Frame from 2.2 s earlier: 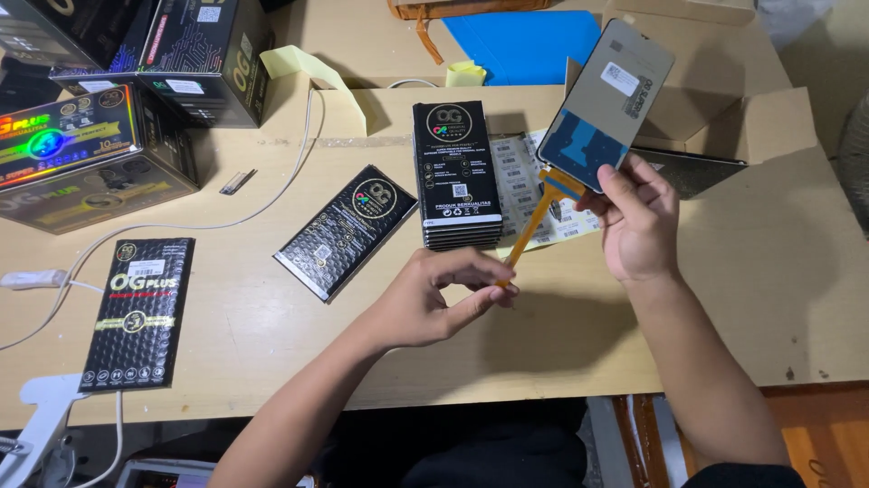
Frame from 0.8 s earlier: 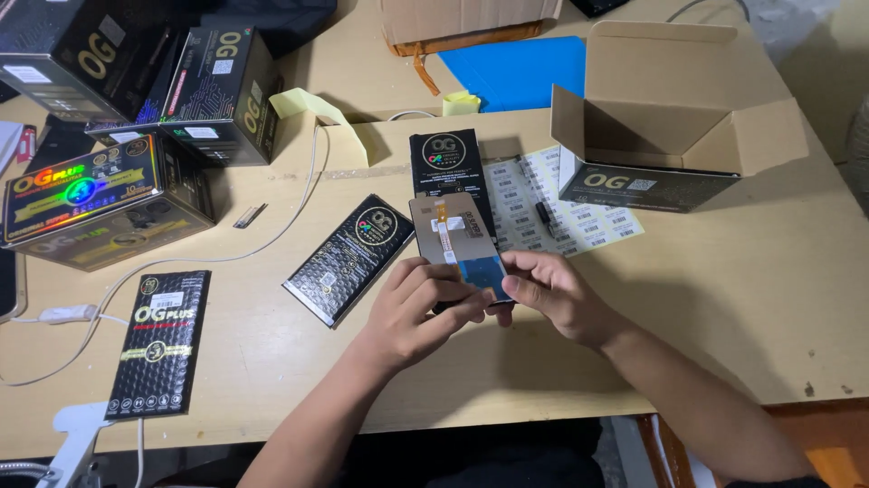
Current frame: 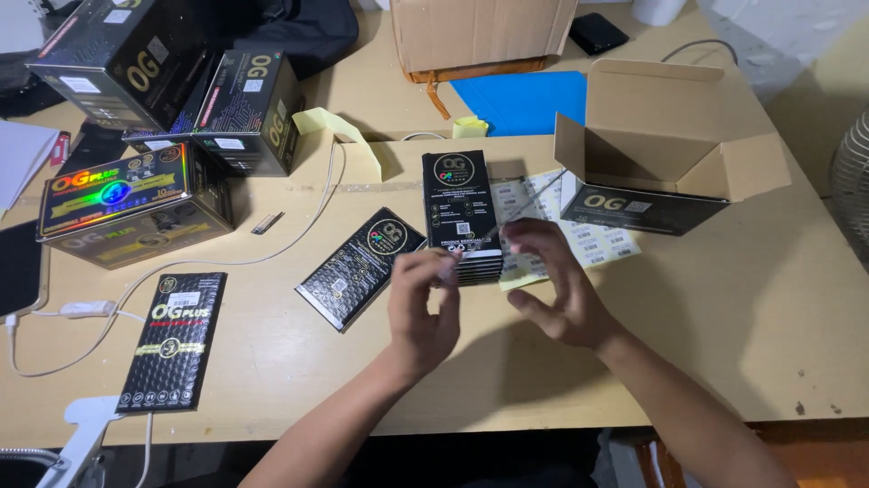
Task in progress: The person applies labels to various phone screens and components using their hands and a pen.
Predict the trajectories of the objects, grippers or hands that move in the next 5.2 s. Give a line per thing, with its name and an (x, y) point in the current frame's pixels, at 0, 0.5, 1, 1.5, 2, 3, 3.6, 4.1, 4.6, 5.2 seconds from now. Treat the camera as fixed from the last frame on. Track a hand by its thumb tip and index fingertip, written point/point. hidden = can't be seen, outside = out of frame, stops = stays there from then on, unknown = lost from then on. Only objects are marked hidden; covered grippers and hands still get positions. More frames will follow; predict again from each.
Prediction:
phone screen with orange flex cable: (505, 221) (470, 209) (515, 240) (486, 266) (437, 242) (445, 245) stops
left hand: (449, 272)/(453, 262) (419, 237)/(406, 208) (488, 294)/(502, 303) (470, 264)/(484, 273) (423, 245)/(444, 244) (426, 259)/(440, 271) (426, 259)/(440, 271) (428, 260)/(439, 274) stops
right hand: (505, 296)/(507, 235) (545, 234)/(532, 227) (554, 237)/(528, 203) (515, 273)/(497, 258) (509, 265)/(527, 258) (507, 271)/(530, 239) (512, 279)/(532, 237) (525, 272)/(533, 240) (521, 271)/(534, 237) (539, 258)/(537, 248)

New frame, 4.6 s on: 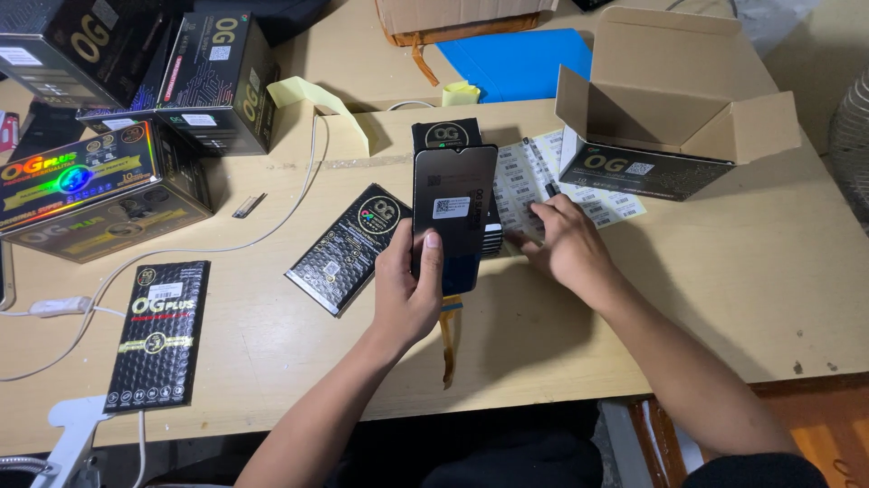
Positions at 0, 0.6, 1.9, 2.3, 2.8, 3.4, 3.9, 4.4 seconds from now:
phone screen with orange flex cable: (451, 220) (450, 222) (462, 223) (460, 224) (451, 219) (493, 237) (495, 239) (446, 233)
small white barcode label: hidden (542, 222) (543, 223) (553, 229) (559, 234) (498, 250) (493, 249) (451, 235)
left hand: (429, 238)/(440, 253) (428, 240)/(439, 257) (435, 246)/(447, 253) (436, 248)/(444, 253) (431, 224)/(452, 225) (497, 265)/(494, 236) (495, 263)/(494, 238) (427, 224)/(448, 214)
right hand: (522, 243)/(534, 207) (540, 228)/(536, 219) (544, 228)/(548, 224) (545, 230)/(548, 228) (560, 246)/(571, 238) (506, 250)/(522, 247) (515, 236)/(533, 211) (549, 208)/(569, 200)

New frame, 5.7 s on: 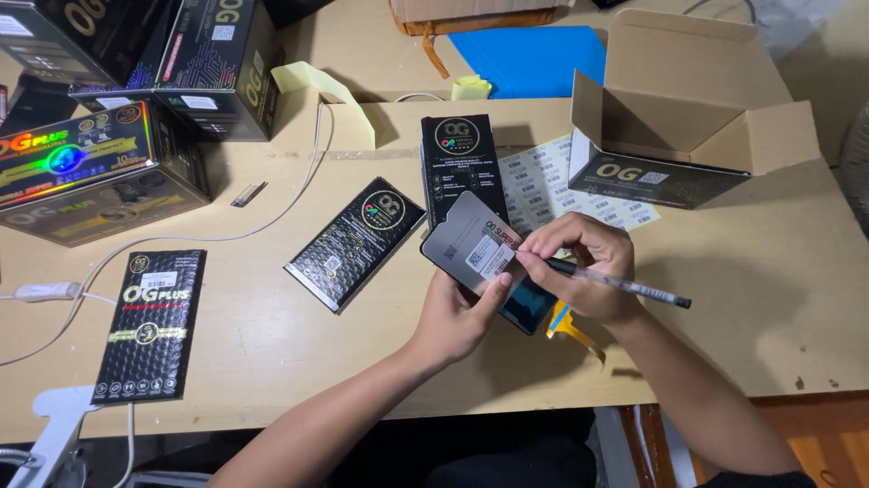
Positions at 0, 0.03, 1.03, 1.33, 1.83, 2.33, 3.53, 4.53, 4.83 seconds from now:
phone screen with orange flex cable: (487, 262) (487, 262) (491, 265) (491, 265) (491, 265) (489, 263) (528, 260) (606, 162) (607, 168)
black OG bubble sleeve: (354, 244) (354, 244) (354, 244) (354, 244) (354, 244) (354, 244) (354, 244) (448, 250) (442, 244)
small white barcode label: (497, 263) (497, 262) (499, 266) (499, 266) (500, 267) (498, 265) (530, 254) (616, 162) (613, 171)
left hand: (517, 273)/(502, 236) (518, 274)/(503, 236) (515, 277)/(511, 247) (514, 279)/(511, 248) (516, 278)/(511, 243) (511, 274)/(509, 239) (421, 215)/(404, 178) (454, 275)/(461, 197) (454, 275)/(456, 185)
right hand: (515, 256)/(540, 262) (515, 257)/(541, 265) (526, 242)/(549, 269) (528, 242)/(553, 270) (531, 242)/(555, 272) (526, 240)/(550, 274) (573, 227)/(561, 175) (669, 179)/(719, 133) (671, 182)/(726, 140)

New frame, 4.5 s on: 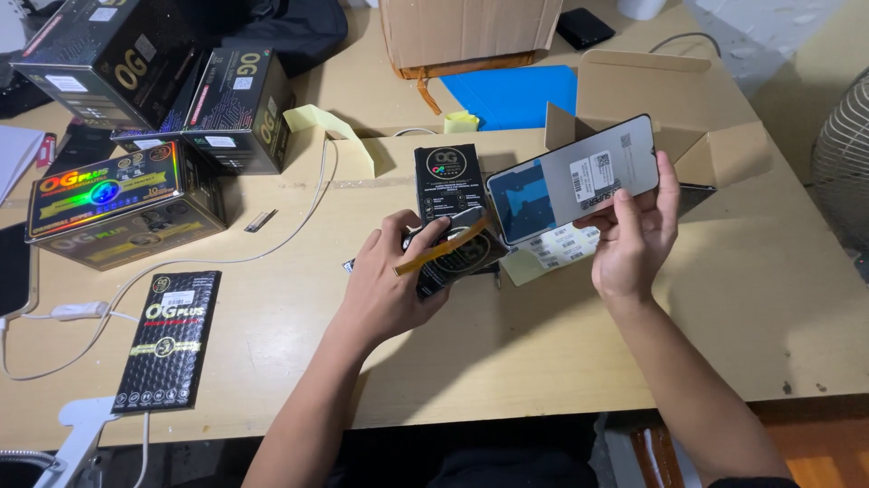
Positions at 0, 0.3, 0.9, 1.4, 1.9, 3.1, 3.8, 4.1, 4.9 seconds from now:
phone screen with orange flex cable: (573, 180) (575, 186) (576, 182) (515, 212) hidden hidden hidden hidden hidden
phone screen with orange flex cable: hidden hidden hidden hidden hidden hidden hidden (528, 226) (480, 219)
black OG bubble sleeve: (432, 260) (426, 254) (432, 256) (430, 254) (679, 173) hidden hidden hidden hidden
black OG bubble sleeve: (449, 183) (449, 183) (449, 183) (449, 183) (449, 183) (500, 219) (455, 264) (437, 263) (368, 228)
left hand: (442, 285)/(443, 214) (442, 286)/(437, 202) (455, 291)/(448, 209) (467, 278)/(448, 205) (454, 257)/(414, 205) (414, 249)/(423, 227) (467, 293)/(477, 234) (459, 293)/(458, 218) (412, 235)/(420, 222)
right hand: (627, 193)/(667, 152) (631, 196)/(675, 158) (635, 198)/(676, 156) (538, 244)/(545, 201) (728, 179)/(770, 145) (570, 214)/(564, 171) (524, 259)/(509, 249) (568, 223)/(561, 234) (549, 207)/(537, 197)

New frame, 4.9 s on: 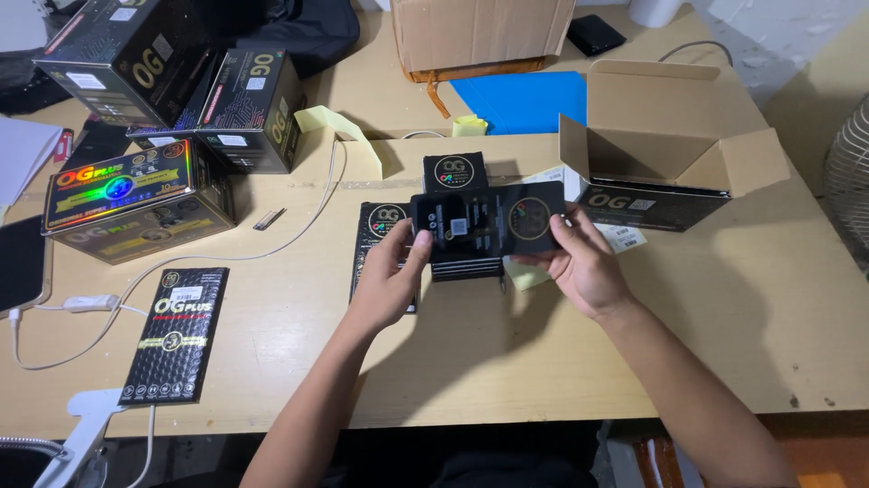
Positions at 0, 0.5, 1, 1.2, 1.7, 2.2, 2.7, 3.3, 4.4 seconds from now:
phone screen with orange flex cable: (487, 222) (465, 219) (472, 231) (469, 224) (476, 216) (478, 230) (465, 241) (490, 282) (463, 214)
left hand: (420, 236)/(428, 223) (422, 230)/(426, 223) (440, 269)/(439, 253) (440, 260)/(436, 243) (437, 278)/(434, 251) (431, 286)/(428, 259) (443, 257)/(446, 246) (429, 256)/(435, 276) (403, 229)/(429, 213)
right hand: (557, 213)/(546, 202) (542, 230)/(541, 225) (522, 256)/(522, 253) (512, 311)/(505, 311) (570, 301)/(571, 300) (568, 306)/(568, 304) (564, 247)/(569, 250) (582, 228)/(580, 238) (577, 212)/(581, 210)

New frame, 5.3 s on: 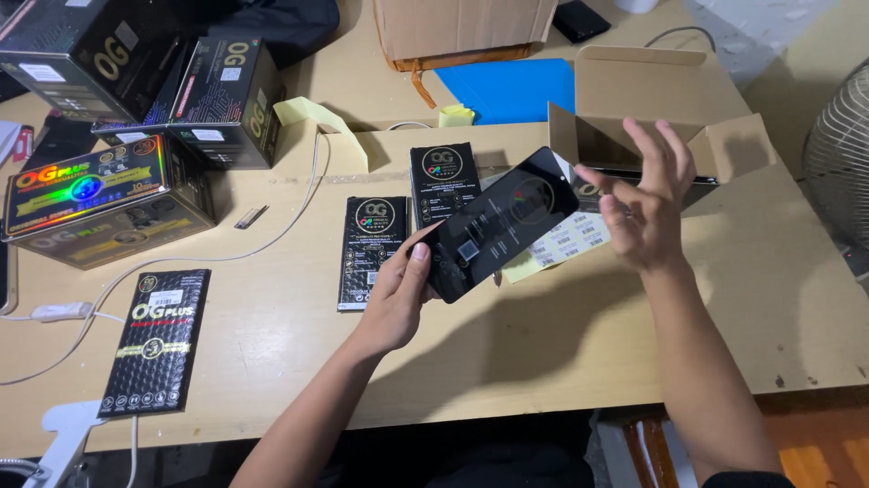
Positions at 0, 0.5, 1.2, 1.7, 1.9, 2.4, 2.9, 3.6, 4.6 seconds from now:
phone screen with orange flex cable: (497, 225) (516, 267) (473, 233) (464, 229) (464, 231) (491, 251) (506, 258) (488, 271) (424, 248)
small white barcode label: hidden hidden hidden hidden (559, 235) (527, 250) (511, 252) (492, 264) (428, 234)
left hand: (424, 246)/(455, 218) (448, 258)/(478, 245) (435, 253)/(458, 248) (431, 247)/(455, 245) (430, 249)/(453, 247) (459, 266)/(476, 265) (471, 281)/(491, 274) (484, 278)/(473, 269) (407, 232)/(420, 220)
right hand: (604, 194)/(579, 174) (562, 257)/(581, 243) (557, 268)/(560, 257) (556, 258)/(556, 254) (569, 248)/(568, 251) (543, 288)/(527, 260) (512, 256)/(519, 235) (498, 271)/(502, 247) (543, 257)/(532, 244)

